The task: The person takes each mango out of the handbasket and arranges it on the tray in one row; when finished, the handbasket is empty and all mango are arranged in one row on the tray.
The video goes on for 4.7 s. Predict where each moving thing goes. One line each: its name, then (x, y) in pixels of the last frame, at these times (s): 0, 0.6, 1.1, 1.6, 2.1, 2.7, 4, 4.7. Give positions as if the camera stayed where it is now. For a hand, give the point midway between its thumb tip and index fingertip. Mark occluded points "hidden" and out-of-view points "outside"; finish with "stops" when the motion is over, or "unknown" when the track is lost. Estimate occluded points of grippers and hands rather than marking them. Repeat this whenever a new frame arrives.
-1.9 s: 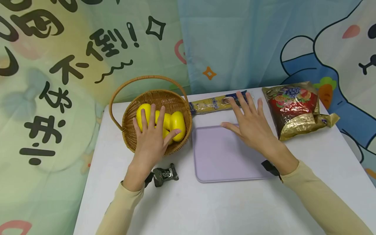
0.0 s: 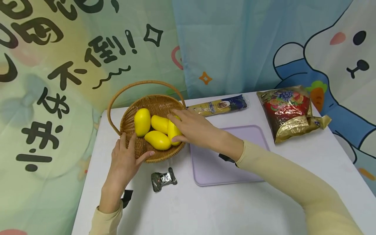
yellow mango: (174, 132) (174, 129) (174, 132) (175, 130) (177, 130) (176, 124) (208, 131) (199, 143)
left hand: (150, 142) (152, 142) (154, 143) (157, 144) unknown
right hand: (175, 128) (174, 136) (178, 134) (178, 133) (178, 135) (177, 125) (214, 134) (205, 146)

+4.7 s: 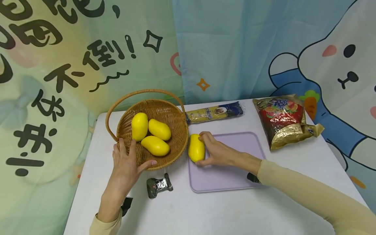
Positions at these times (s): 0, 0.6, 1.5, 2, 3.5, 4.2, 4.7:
right hand: (202, 151) (203, 149) (182, 130) (166, 127) (167, 130) (166, 130) (167, 127)

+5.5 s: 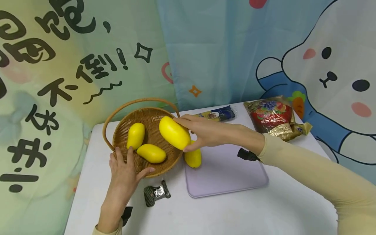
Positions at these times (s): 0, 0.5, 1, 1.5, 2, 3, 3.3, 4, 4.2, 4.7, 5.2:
yellow mango: (175, 133) (208, 132) (213, 145) (210, 149) (208, 150) (204, 151) stops
right hand: (183, 134) (212, 133) (217, 146) (216, 149) (215, 150) (209, 138) (191, 141) (161, 144) (161, 147) (162, 152) (161, 152)

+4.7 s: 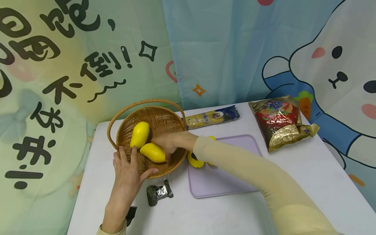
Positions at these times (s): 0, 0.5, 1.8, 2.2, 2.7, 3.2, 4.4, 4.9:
yellow mango: (153, 153) (153, 153) (151, 155) (152, 155) (153, 154) (160, 146) (210, 123) (228, 133)
right hand: (165, 151) (164, 151) (160, 155) (161, 154) (161, 155) (166, 145) (218, 124) (236, 134)

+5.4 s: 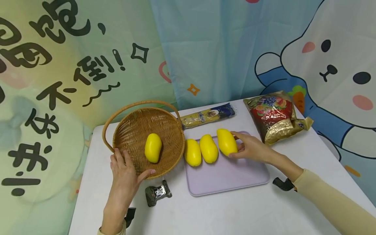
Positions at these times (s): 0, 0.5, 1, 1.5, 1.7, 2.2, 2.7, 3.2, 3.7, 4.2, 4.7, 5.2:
right hand: (233, 143) (232, 145) (232, 145) (232, 146) (233, 145) (228, 137) (189, 145) (157, 136) (155, 142) (162, 144) (162, 143) (160, 147)

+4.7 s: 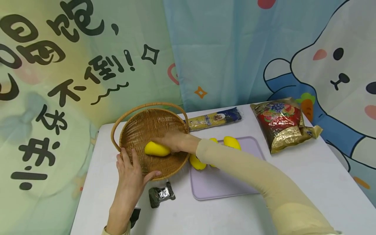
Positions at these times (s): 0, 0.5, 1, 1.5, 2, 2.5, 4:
yellow mango: (157, 149) (157, 150) (157, 146) (163, 139) (193, 128) (241, 124) (251, 148)
right hand: (168, 145) (166, 148) (166, 145) (172, 138) (203, 131) (248, 127) (257, 149)

